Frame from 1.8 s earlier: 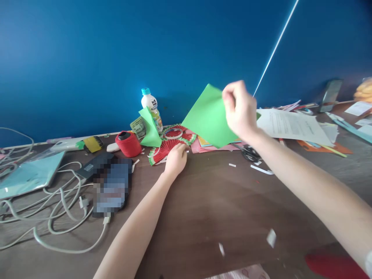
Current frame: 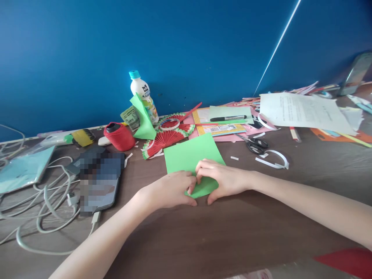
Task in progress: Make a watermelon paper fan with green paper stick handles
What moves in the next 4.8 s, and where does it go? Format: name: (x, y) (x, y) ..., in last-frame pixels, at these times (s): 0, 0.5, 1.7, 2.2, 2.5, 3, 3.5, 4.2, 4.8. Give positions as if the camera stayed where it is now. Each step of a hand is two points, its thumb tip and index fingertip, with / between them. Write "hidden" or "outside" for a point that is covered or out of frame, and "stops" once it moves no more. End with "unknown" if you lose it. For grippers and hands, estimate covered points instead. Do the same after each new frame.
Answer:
left hand: (196, 206)/(189, 196) (187, 195)/(179, 197) (180, 197)/(172, 198) (174, 200)/(162, 202) (165, 202)/(156, 206) (195, 195)/(183, 191) (195, 196)/(182, 191) (186, 199)/(175, 185) (182, 198)/(179, 188)
right hand: (207, 206)/(199, 187) (199, 191)/(205, 187) (199, 190)/(208, 186) (199, 191)/(209, 185) (200, 191)/(209, 185) (199, 191)/(206, 186) (207, 186)/(217, 183) (218, 185)/(220, 174) (229, 173)/(227, 173)

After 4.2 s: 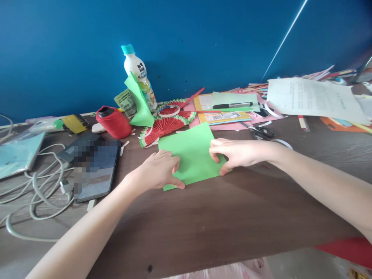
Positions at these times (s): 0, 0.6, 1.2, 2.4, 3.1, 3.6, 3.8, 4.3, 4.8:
green paper sheet: (191, 155) (192, 155) (191, 153) (192, 150) (201, 152) (205, 159) stops
thin roll of double-sided tape: (169, 111) (169, 111) (169, 111) (169, 111) (169, 111) (164, 111) (165, 113) (173, 127) (171, 128)
left hand: (185, 188)/(174, 174) (181, 187)/(178, 177) (183, 181)/(184, 185) (187, 179)/(190, 183) (199, 182)/(195, 186) (190, 149)/(189, 153) (160, 122)/(160, 111) (180, 137)/(180, 146) (180, 137)/(178, 149)
right hand: (220, 175)/(222, 163) (232, 162)/(229, 162) (212, 178)/(212, 177) (216, 175)/(216, 178) (193, 129)/(193, 133) (172, 114)/(171, 115) (178, 115)/(178, 115) (183, 123)/(170, 113) (181, 127)/(174, 126)

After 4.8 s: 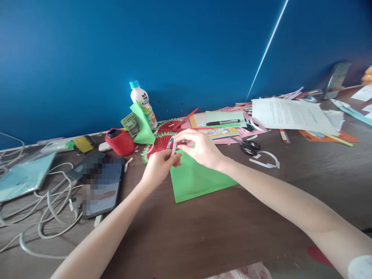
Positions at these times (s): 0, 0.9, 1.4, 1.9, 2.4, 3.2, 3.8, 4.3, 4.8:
green paper sheet: (199, 174) (199, 174) (199, 174) (199, 174) (199, 174) (210, 180) stops
thin roll of double-sided tape: (172, 147) (173, 144) (170, 145) (172, 146) (160, 165) (155, 173) stops
long white tape strip: hidden (190, 133) (190, 137) (193, 155) (217, 168) (188, 151) (185, 148) (185, 156) (187, 158)
left hand: (180, 154)/(178, 164) (170, 150)/(174, 159) (166, 149)/(175, 154) (168, 151)/(176, 156) (169, 172)/(162, 176) (193, 173)/(195, 176) (177, 154)/(176, 161) (174, 158)/(175, 160) (176, 161)/(176, 163)
right hand: (180, 146)/(174, 146) (200, 123)/(206, 121) (209, 131)/(210, 125) (216, 160)/(221, 154) (225, 153)/(219, 148) (197, 142)/(197, 139) (199, 137)/(201, 135) (195, 147)/(199, 145) (200, 150)/(198, 150)

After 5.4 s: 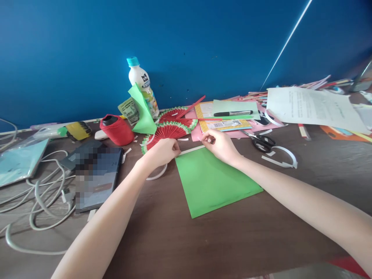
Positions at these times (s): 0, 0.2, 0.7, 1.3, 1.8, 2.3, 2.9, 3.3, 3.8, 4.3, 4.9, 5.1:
green paper sheet: (213, 179) (213, 179) (213, 179) (213, 179) (213, 179) (213, 179) (213, 179) (213, 179) (214, 179) (211, 192) (209, 196) (209, 196)
long white tape strip: (191, 150) (191, 150) (192, 150) (192, 149) (192, 150) (191, 150) (192, 150) (190, 150) (195, 148) (181, 163) stops
left hand: (178, 152)/(178, 154) (178, 152)/(178, 154) (179, 152)/(177, 154) (179, 153)/(178, 155) (178, 153)/(178, 155) (178, 152)/(177, 154) (179, 152)/(179, 151) (174, 153)/(175, 152) (191, 153)/(186, 150) (199, 154)/(192, 162) (197, 159)/(200, 159) (197, 159)/(199, 158)
right hand: (205, 143)/(203, 143) (205, 141)/(203, 141) (204, 141)/(203, 141) (204, 141)/(203, 141) (204, 141)/(203, 142) (204, 142)/(203, 142) (204, 142)/(204, 143) (204, 143)/(204, 143) (205, 138)/(206, 140) (199, 147)/(199, 145) (201, 150)/(201, 149) (203, 149)/(202, 151)

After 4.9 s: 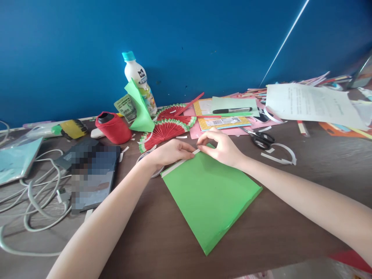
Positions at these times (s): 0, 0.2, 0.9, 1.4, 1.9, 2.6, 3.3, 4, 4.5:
green paper sheet: (208, 194) (208, 194) (210, 194) (209, 195) (210, 195) (207, 198) (205, 200) (206, 199) (209, 179)
long white tape strip: (178, 163) (179, 163) (181, 162) (181, 163) (181, 163) (179, 163) (178, 165) (181, 163) (189, 149)
left hand: (196, 157)/(199, 157) (196, 156)/(198, 155) (200, 155)/(201, 154) (201, 155)/(202, 154) (201, 156)/(203, 153) (200, 157)/(201, 156) (201, 157)/(199, 161) (198, 158)/(198, 163) (177, 135)/(180, 138)
right hand: (200, 147)/(199, 147) (202, 147)/(201, 148) (204, 147)/(201, 150) (204, 148)/(200, 151) (204, 148)/(200, 151) (201, 148)/(200, 152) (201, 154)/(203, 156) (202, 155)/(208, 157) (208, 142)/(209, 146)

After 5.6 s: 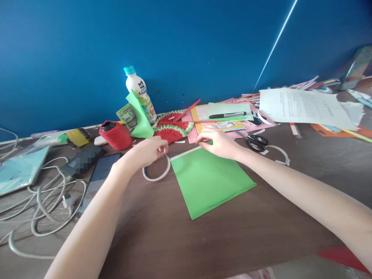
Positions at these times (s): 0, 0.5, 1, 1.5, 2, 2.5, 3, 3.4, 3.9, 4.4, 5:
green paper sheet: (208, 180) (212, 182) (212, 182) (212, 182) (212, 182) (212, 182) (212, 182) (212, 182) (212, 182) (210, 188) (209, 189)
thin roll of double-sided tape: (156, 167) (177, 157) (182, 143) (189, 140) (186, 144) (186, 145) (184, 146) (181, 144) (165, 153) (155, 166) (155, 166)
short white tape piece: hidden hidden hidden hidden hidden hidden hidden (189, 139) (206, 129) (208, 142) (206, 147)
left hand: (161, 153)/(165, 155) (183, 152)/(180, 151) (176, 134)/(183, 139) (181, 149)/(189, 148) (193, 147)/(194, 141) (192, 146)/(196, 149) (189, 147)/(192, 142) (184, 144)/(192, 142) (187, 150)/(184, 148) (200, 161)/(198, 157) (199, 161)/(201, 150)
right hand: (201, 143)/(198, 146) (190, 156)/(182, 146) (191, 147)/(192, 144) (195, 138)/(196, 137) (196, 144)/(181, 137) (193, 145)/(193, 146) (194, 144)/(195, 146) (194, 142)/(198, 141) (208, 134)/(208, 132) (207, 142)/(209, 139) (207, 146)/(212, 139)

